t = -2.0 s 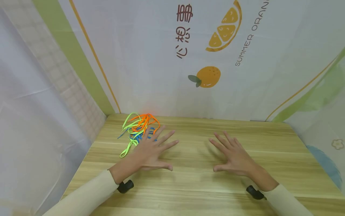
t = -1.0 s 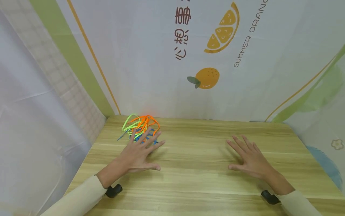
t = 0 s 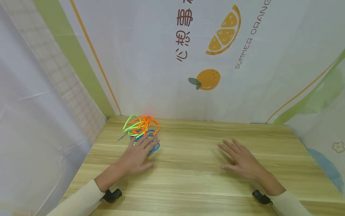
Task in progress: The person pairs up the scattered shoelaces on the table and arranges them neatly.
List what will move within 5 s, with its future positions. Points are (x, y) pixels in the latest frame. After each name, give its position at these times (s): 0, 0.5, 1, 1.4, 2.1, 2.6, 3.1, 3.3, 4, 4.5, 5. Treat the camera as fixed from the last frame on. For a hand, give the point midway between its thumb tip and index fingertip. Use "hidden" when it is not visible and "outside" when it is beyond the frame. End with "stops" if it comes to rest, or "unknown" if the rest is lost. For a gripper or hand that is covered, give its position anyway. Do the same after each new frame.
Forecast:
tangled pile of colored shoelaces: (142, 130) (142, 130) (142, 130) (142, 130) (144, 133) (147, 137) (153, 144) (159, 149) (180, 165) (195, 176) (206, 185)
left hand: (155, 152) (141, 144) (133, 139) (134, 130) (138, 131) (140, 139) (147, 149) (151, 154) (171, 173) (184, 184) (196, 196)
right hand: (217, 156) (198, 153) (179, 150) (164, 148) (152, 142) (151, 146) (157, 152) (162, 156) (184, 174) (197, 185) (209, 196)

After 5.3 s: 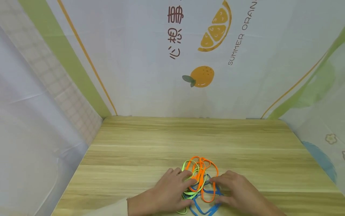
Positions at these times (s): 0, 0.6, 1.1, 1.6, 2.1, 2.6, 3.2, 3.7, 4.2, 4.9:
tangled pile of colored shoelaces: (202, 182) (194, 182) stops
neon green shoelace: hidden (188, 174) (186, 182) (186, 184) (188, 184) (187, 171) (190, 154) (190, 142) (190, 140) (185, 136)
left hand: (193, 192) (180, 187) (179, 190) (181, 193) (182, 187) (184, 175) (183, 155) (172, 157) (156, 162) (132, 142)
right hand: (209, 192) (198, 187) (186, 192) (184, 194) (184, 189) (187, 175) (190, 159) (205, 140) (218, 132) (225, 137)

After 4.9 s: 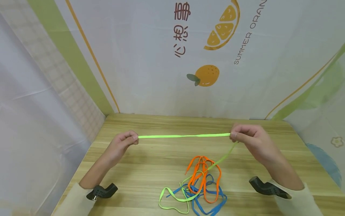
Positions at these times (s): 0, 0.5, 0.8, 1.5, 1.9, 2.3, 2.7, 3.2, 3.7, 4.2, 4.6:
neon green shoelace: (189, 136) (187, 134) (187, 135) (188, 136) (190, 137) (193, 134) (196, 132) (198, 127) (199, 120) stops
left hand: (135, 140) (124, 132) (122, 131) (118, 130) (117, 130) (119, 129) (120, 128) (123, 125) (128, 120) (133, 114) (135, 115)
right hand: (230, 138) (231, 141) (236, 144) (252, 145) (259, 145) (263, 141) (270, 137) (270, 132) (264, 124) (259, 122) (254, 122)

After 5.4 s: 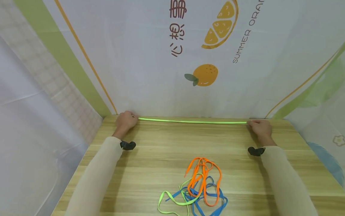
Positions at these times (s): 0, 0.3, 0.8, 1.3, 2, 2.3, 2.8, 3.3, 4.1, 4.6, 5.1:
neon green shoelace: (174, 200) (174, 200) (174, 200) (174, 200) (174, 200) (174, 200) (174, 200) (174, 200) (174, 200) (175, 200) (180, 192)
left hand: (131, 120) (130, 121) (131, 122) (131, 120) (132, 115) (135, 115) (143, 125) (152, 151) (167, 197) (166, 198) (171, 192)
right hand: (248, 123) (246, 124) (245, 125) (246, 125) (247, 122) (246, 122) (242, 129) (235, 146) (200, 180) (186, 189) (176, 199)

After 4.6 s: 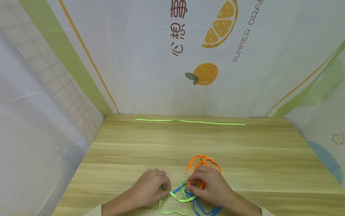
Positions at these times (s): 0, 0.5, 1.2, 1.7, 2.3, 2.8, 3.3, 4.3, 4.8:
neon green shoelace: (175, 197) (180, 189) (182, 183) (186, 167) (196, 155) (203, 155) (197, 157) (180, 153) (183, 152)
left hand: (167, 195) (172, 188) (173, 185) (182, 184) (180, 189) (172, 193) (148, 173) (118, 139) (112, 135)
right hand: (186, 186) (177, 195) (180, 188) (185, 173) (202, 148) (220, 143) (230, 154) (227, 172) (241, 170)

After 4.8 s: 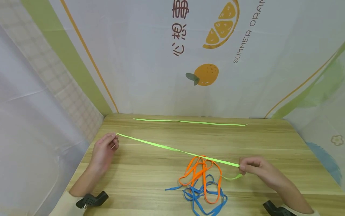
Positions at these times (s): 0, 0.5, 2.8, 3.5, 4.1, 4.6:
neon green shoelace: (183, 152) (186, 150) (199, 131) (196, 125) stops
left hand: (112, 135) (111, 135) (121, 128) (126, 122) (130, 121) (131, 122)
right hand: (241, 171) (254, 166) (272, 137) (258, 129) (253, 127) (251, 127)

